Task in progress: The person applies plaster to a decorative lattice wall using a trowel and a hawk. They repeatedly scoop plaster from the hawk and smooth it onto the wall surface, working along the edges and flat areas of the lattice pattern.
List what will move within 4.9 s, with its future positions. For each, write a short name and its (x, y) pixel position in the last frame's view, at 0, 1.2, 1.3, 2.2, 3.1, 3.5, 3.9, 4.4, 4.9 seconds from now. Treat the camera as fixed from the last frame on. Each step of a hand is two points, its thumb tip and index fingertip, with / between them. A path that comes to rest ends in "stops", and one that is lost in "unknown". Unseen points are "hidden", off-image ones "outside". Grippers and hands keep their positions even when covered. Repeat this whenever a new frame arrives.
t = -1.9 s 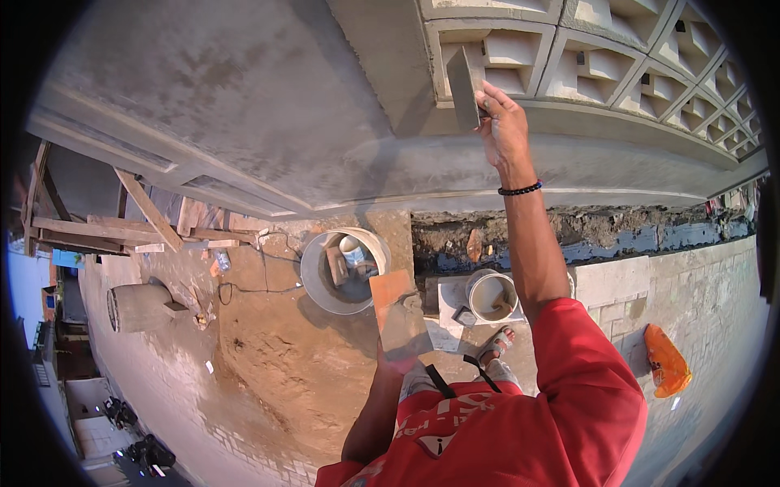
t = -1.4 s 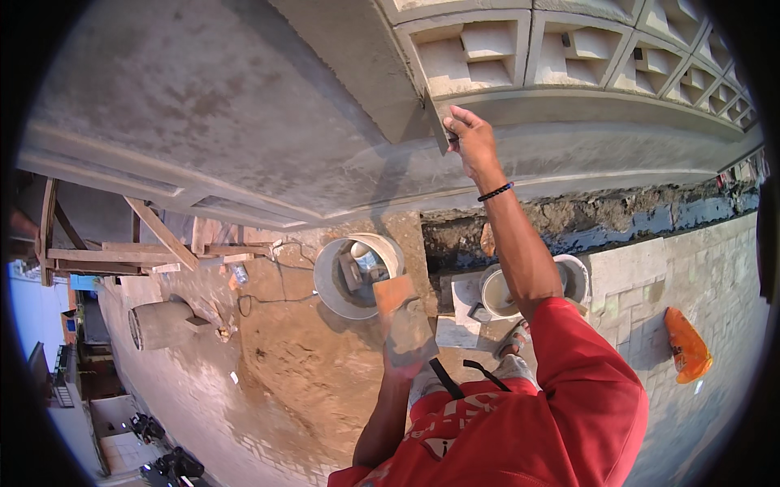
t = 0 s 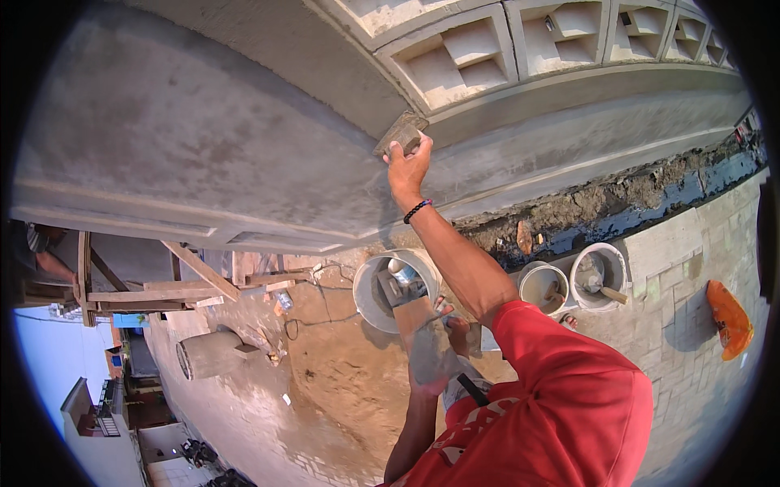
small rectangular plastering trowel: (401, 134) (401, 135) (385, 152) (353, 170) (441, 134) (431, 114) (428, 94) (396, 127) (392, 142)
orange hawk board with plaster: (425, 341) (423, 337) (426, 336) (412, 344) (424, 336) (431, 330) (420, 334) (402, 344) (410, 340)
left hand: (421, 331)/(435, 316) (421, 343)/(435, 332) (414, 338)/(430, 326) (399, 345)/(414, 334) (415, 329)/(435, 314) (424, 329)/(437, 317) (417, 321)/(433, 308) (392, 344)/(407, 335) (402, 338)/(415, 331)
right hand: (391, 143)/(410, 131) (393, 147)/(410, 136) (377, 164)/(394, 151) (359, 173)/(374, 158) (444, 123)/(444, 115) (434, 103)/(435, 94) (430, 97)/(430, 81) (390, 135)/(408, 122) (389, 154)/(402, 139)

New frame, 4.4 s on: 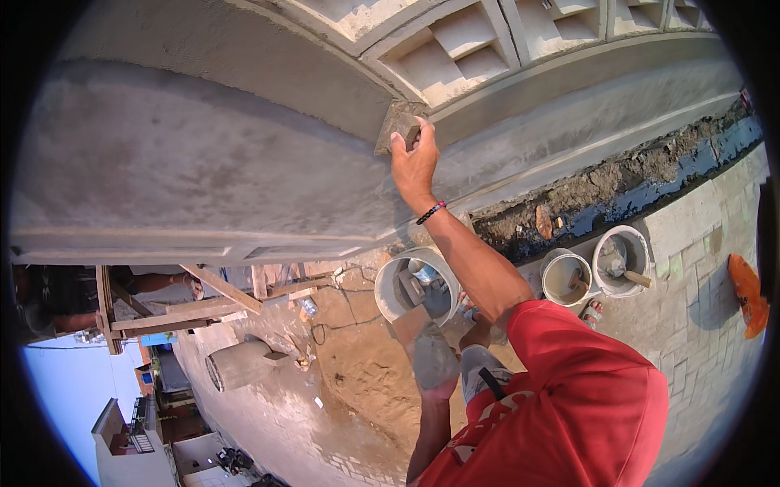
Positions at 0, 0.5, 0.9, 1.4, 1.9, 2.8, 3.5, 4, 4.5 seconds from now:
small rectangular plastering trowel: (400, 127) (397, 143) (459, 138) (442, 122) (437, 147) (407, 144) (450, 130) (437, 107) (447, 128)
orange hawk board with plaster: (425, 348) (434, 343) (440, 337) (450, 334) (442, 341) (430, 347) (450, 333) (453, 330) (435, 344)
left hand: (416, 349)/(430, 339) (425, 342)/(438, 334) (461, 325)/(463, 307) (436, 333)/(455, 317) (435, 330)/(457, 314) (420, 348)/(432, 340) (444, 332)/(456, 313) (443, 331)/(455, 317) (430, 337)/(450, 325)
right hand: (394, 137)/(411, 120) (395, 156)/(407, 138) (463, 135)/(464, 120) (440, 110)/(442, 99) (438, 150)/(450, 130) (401, 154)/(419, 134) (453, 122)/(449, 121) (441, 91)/(435, 87) (458, 130)/(451, 119)

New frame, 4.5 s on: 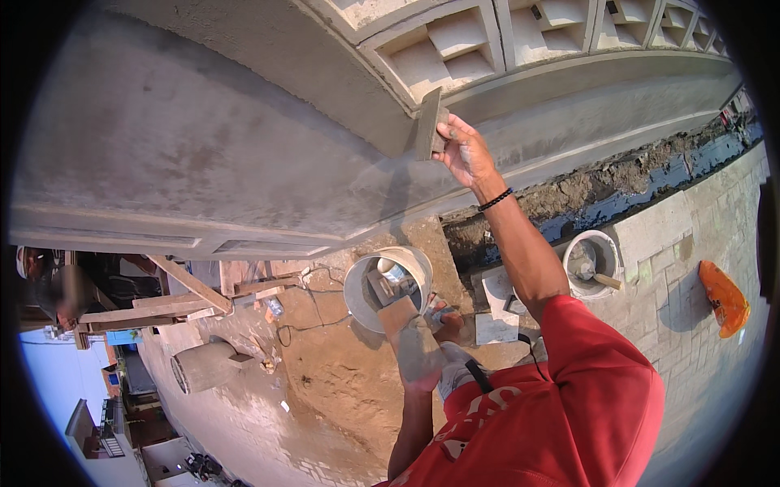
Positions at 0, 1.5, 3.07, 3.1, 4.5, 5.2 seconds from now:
small rectangular plastering trowel: (430, 124) (521, 276) (603, 307) (606, 306) (430, 127) (416, 134)
orange hawk board with plaster: (411, 338) (438, 311) (539, 301) (540, 305) (406, 339) (410, 334)
left hand: (406, 332)/(426, 319) (423, 323)/(436, 303) (528, 309)/(545, 290) (529, 310)/(545, 290) (393, 342)/(406, 331) (395, 337)/(410, 326)
right hand: (442, 126)/(435, 116) (528, 265)/(511, 238) (611, 305)/(590, 292) (614, 303)/(593, 291) (439, 129)/(436, 108) (429, 138)/(425, 119)

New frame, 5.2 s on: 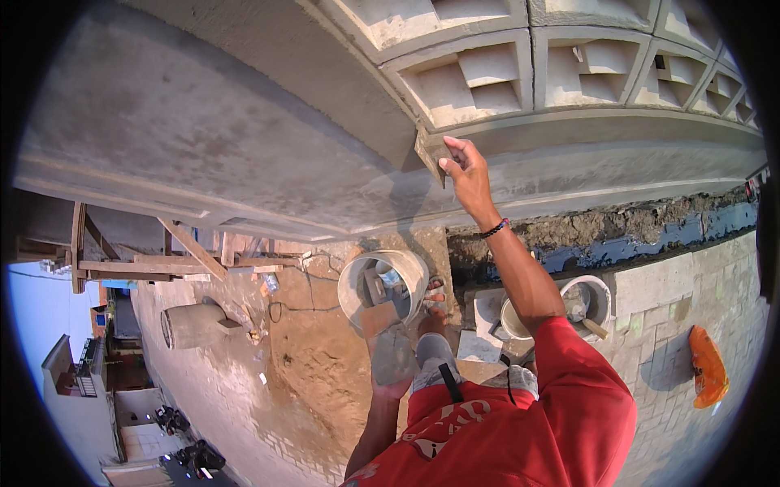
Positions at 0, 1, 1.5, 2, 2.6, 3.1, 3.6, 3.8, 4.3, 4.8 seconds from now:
small rectangular plastering trowel: (431, 155) (436, 140) (455, 151) (447, 149) (457, 83) (444, 154) (438, 146) (425, 120) (422, 165) (373, 149)
left hand: (375, 343)/(391, 336) (404, 336)/(411, 319) (384, 333)/(403, 321) (381, 331)/(396, 321) (384, 339)/(399, 331) (378, 340)/(393, 335) (418, 338)/(419, 327) (393, 334)/(407, 326) (381, 343)/(395, 335) (367, 341)/(382, 334)
right hand: (443, 161)/(443, 142) (439, 133)/(445, 120) (467, 147)/(465, 134) (453, 145)/(456, 136) (473, 86)/(472, 68) (453, 154)/(453, 144) (444, 141)/(446, 129) (431, 115)/(433, 101) (418, 173)/(430, 155) (367, 159)/(388, 148)

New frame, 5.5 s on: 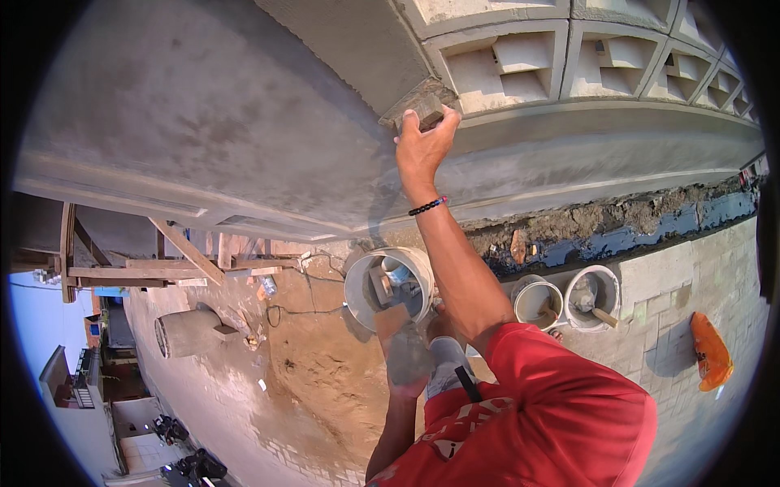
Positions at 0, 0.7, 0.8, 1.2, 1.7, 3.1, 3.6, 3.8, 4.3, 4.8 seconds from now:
small rectangular plastering trowel: (420, 108) (480, 136) (474, 133) (466, 108) (477, 123) (418, 138) (395, 160) (427, 124) (398, 135) (483, 141)
orange hawk board with plaster: (403, 345) (430, 339) (430, 339) (429, 334) (428, 336) (397, 344) (399, 343) (397, 344) (401, 339) (419, 333)
left hand: (388, 344)/(404, 337) (422, 341)/(432, 328) (424, 347)/(433, 333) (425, 333)/(434, 319) (427, 336)/(436, 325) (387, 343)/(401, 337) (387, 343)/(403, 336) (384, 346)/(400, 338) (387, 337)/(404, 330) (410, 330)/(421, 322)
right hand: (410, 115)/(435, 106) (488, 133)/(487, 120) (481, 128)/(480, 117) (475, 100)/(476, 91) (475, 126)/(479, 109) (408, 145)/(427, 141) (398, 161)/(417, 152) (420, 126)/(443, 123) (391, 143)/(413, 132) (492, 137)/(487, 127)

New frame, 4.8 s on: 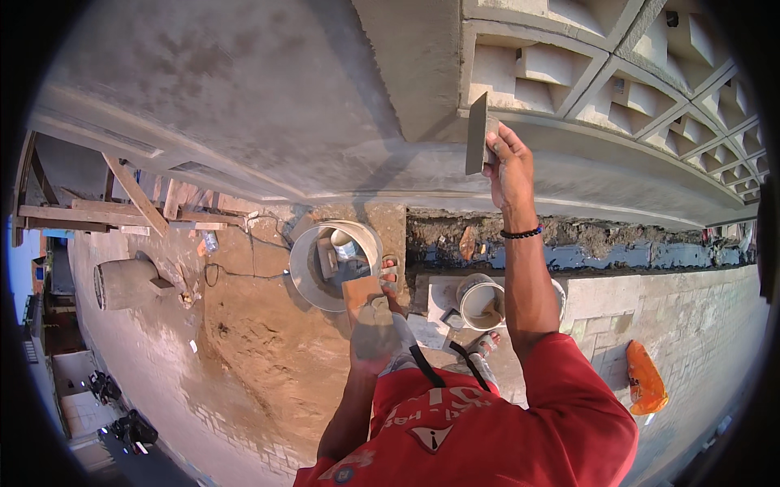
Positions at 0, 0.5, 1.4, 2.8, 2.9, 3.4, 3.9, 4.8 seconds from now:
small rectangular plastering trowel: (479, 135) (472, 125) (465, 147) (379, 121) (391, 124) (446, 158) (474, 125) (482, 138)
orange hawk board with plaster: (369, 318) (375, 315) (359, 322) (339, 333) (340, 336) (352, 333) (375, 323) (366, 322)
left hand: (360, 314)/(373, 306) (366, 318)/(376, 303) (346, 321)/(365, 313) (324, 331)/(344, 319) (325, 333)/(345, 320) (338, 333)/(356, 323) (357, 324)/(376, 312) (357, 325)/(374, 318)
right hand: (490, 134)/(486, 123) (481, 116)/(481, 109) (464, 149)/(473, 136) (373, 124)/(401, 117) (386, 128)/(412, 122) (450, 162)/(457, 146) (483, 120)/(480, 114) (480, 141)/(485, 130)

